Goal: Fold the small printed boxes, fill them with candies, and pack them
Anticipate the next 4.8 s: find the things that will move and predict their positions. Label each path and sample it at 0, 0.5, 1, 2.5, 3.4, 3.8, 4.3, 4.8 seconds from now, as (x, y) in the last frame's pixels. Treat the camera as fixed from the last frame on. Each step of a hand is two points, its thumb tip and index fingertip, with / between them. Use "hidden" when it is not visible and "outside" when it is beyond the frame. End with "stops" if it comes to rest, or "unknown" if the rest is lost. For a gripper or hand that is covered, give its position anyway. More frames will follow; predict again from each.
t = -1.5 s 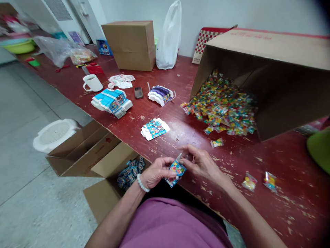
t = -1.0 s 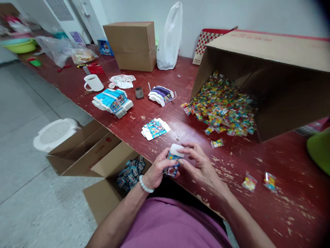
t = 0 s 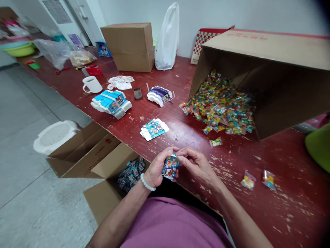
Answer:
small blue printed candy box: (171, 167) (168, 167) (141, 166) hidden hidden hidden hidden hidden
small blue printed candy box: (154, 129) (154, 129) (154, 129) (175, 169) (174, 162) (173, 168) (169, 168) (173, 165)
left hand: (173, 150)/(179, 147) (170, 149)/(179, 149) (141, 153)/(146, 153) (182, 175)/(185, 173) (175, 159)/(171, 149) (175, 157)/(173, 157) (169, 149)/(178, 152) (172, 147)/(183, 150)
right hand: (178, 158)/(178, 159) (173, 158)/(173, 160) (165, 143)/(167, 136) (185, 152)/(180, 148) (180, 154)/(179, 149) (179, 154)/(179, 149) (178, 156)/(177, 159) (178, 153)/(178, 155)

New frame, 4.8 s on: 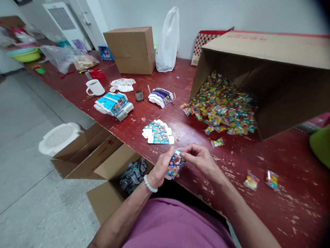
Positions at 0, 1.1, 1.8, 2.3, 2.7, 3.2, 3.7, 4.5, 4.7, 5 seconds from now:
small blue printed candy box: (175, 165) (169, 165) (178, 166) (175, 167) (176, 168) (179, 168) (177, 169) (124, 170) hidden hidden
small blue printed candy box: (161, 138) (161, 138) (161, 138) (161, 138) (161, 138) (161, 138) (161, 138) (161, 138) (160, 139) (158, 156)
small clear candy packet: (217, 143) (209, 143) (185, 157) hidden hidden hidden hidden hidden hidden hidden
left hand: (174, 148)/(184, 151) (170, 163)/(167, 159) (183, 176)/(184, 161) (176, 152)/(180, 154) (179, 155)/(181, 156) (181, 151)/(186, 151) (180, 156)/(184, 153) (125, 159)/(127, 159) (127, 158)/(127, 156) (141, 151)/(138, 142)
right hand: (180, 153)/(180, 156) (208, 142)/(210, 144) (189, 156)/(187, 158) (184, 160)/(185, 158) (183, 158)/(182, 156) (183, 160)/(183, 161) (181, 167)/(181, 164) (164, 144)/(169, 134) (166, 144)/(171, 138) (166, 148)/(167, 149)

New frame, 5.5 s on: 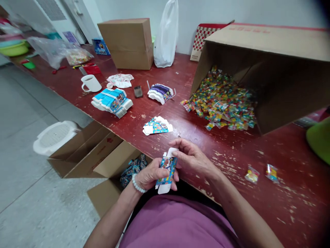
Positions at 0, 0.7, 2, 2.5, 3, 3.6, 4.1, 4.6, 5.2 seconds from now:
small blue printed candy box: (167, 171) (176, 156) (179, 169) (182, 166) (177, 157) (166, 163) (174, 159) (182, 168) (179, 165)
small clear candy packet: (210, 126) (210, 126) (210, 126) (210, 126) (210, 126) (207, 131) (194, 149) (193, 158) hidden
left hand: (170, 174)/(179, 169) (185, 164)/(181, 154) (176, 150)/(187, 155) (179, 148)/(190, 150) (182, 148)/(182, 142) (170, 160)/(168, 152) (177, 163)/(176, 151) (187, 173)/(183, 164) (179, 150)/(187, 156)
right hand: (173, 152)/(170, 147) (182, 151)/(180, 153) (187, 155)/(185, 156) (187, 152)/(186, 154) (191, 141)/(187, 138) (205, 131)/(207, 132) (199, 146)/(199, 149) (200, 153)/(198, 155) (197, 152)/(196, 155)

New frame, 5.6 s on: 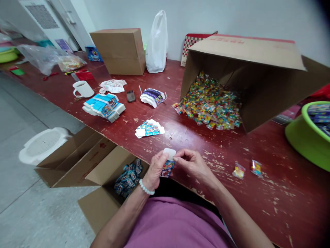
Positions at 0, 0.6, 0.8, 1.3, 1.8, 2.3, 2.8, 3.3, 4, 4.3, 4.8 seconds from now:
small blue printed candy box: (168, 166) (167, 167) (167, 169) (169, 168) (165, 171) (164, 169) (163, 171) (156, 166) (117, 165) hidden hidden
small blue printed candy box: (152, 130) (152, 130) (152, 130) (152, 130) (152, 130) (152, 130) (152, 130) (152, 130) (152, 130) (149, 133) (159, 174)
left hand: (169, 153)/(173, 154) (167, 150)/(175, 154) (163, 148)/(176, 155) (166, 149)/(178, 152) (165, 153)/(169, 157) (164, 151)/(173, 153) (168, 167)/(172, 156) (157, 150)/(162, 151) (117, 159)/(119, 159) (121, 158)/(120, 154) (160, 175)/(171, 174)
right hand: (174, 158)/(176, 161) (174, 157)/(175, 146) (174, 158)/(172, 159) (169, 157)/(170, 158) (166, 170)/(165, 160) (169, 159)/(169, 162) (171, 163)/(168, 166) (155, 181)/(157, 151) (157, 134)/(160, 128) (157, 133)/(161, 134) (162, 153)/(163, 154)

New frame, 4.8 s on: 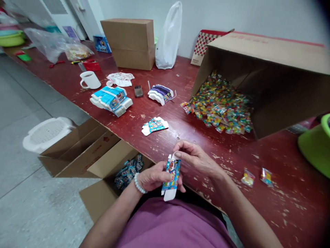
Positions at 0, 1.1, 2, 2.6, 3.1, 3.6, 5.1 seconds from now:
small blue printed candy box: (171, 175) (180, 164) (181, 169) (185, 168) (183, 171) (180, 169) (181, 167)
left hand: (174, 177)/(182, 176) (188, 173)/(187, 179) (190, 167)/(186, 166) (188, 164)/(183, 152) (186, 159)/(183, 156) (178, 149)/(187, 151) (184, 148)/(188, 148)
right hand: (176, 153)/(176, 154) (187, 166)/(185, 161) (188, 160)/(187, 163) (191, 158)/(189, 155) (190, 159)/(190, 152) (189, 158)/(188, 163) (189, 161)/(184, 157)

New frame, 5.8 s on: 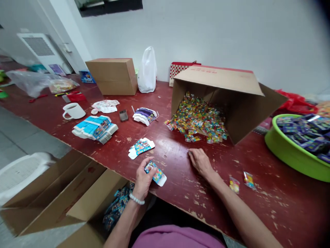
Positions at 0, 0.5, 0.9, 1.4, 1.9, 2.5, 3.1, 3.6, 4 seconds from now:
small blue printed candy box: (155, 173) (162, 181) (173, 195) (171, 186) (171, 186) (167, 186) (168, 190) stops
small clear candy packet: hidden (178, 175) (178, 182) (175, 175) (174, 178) hidden hidden hidden hidden
left hand: (159, 168)/(154, 159) (162, 179)/(155, 176) (177, 200)/(177, 187) (178, 188)/(175, 175) (179, 191)/(178, 175) (165, 170)/(172, 171) (170, 176)/(171, 171) (167, 172)/(170, 170) (166, 170)/(175, 169)
right hand: (191, 152)/(190, 152) (181, 169)/(183, 167) (178, 174)/(177, 175) (178, 171)/(179, 173) (179, 175)/(177, 177) (182, 174)/(180, 173) (174, 179)/(173, 173) (174, 181)/(173, 182) (172, 179)/(174, 181)

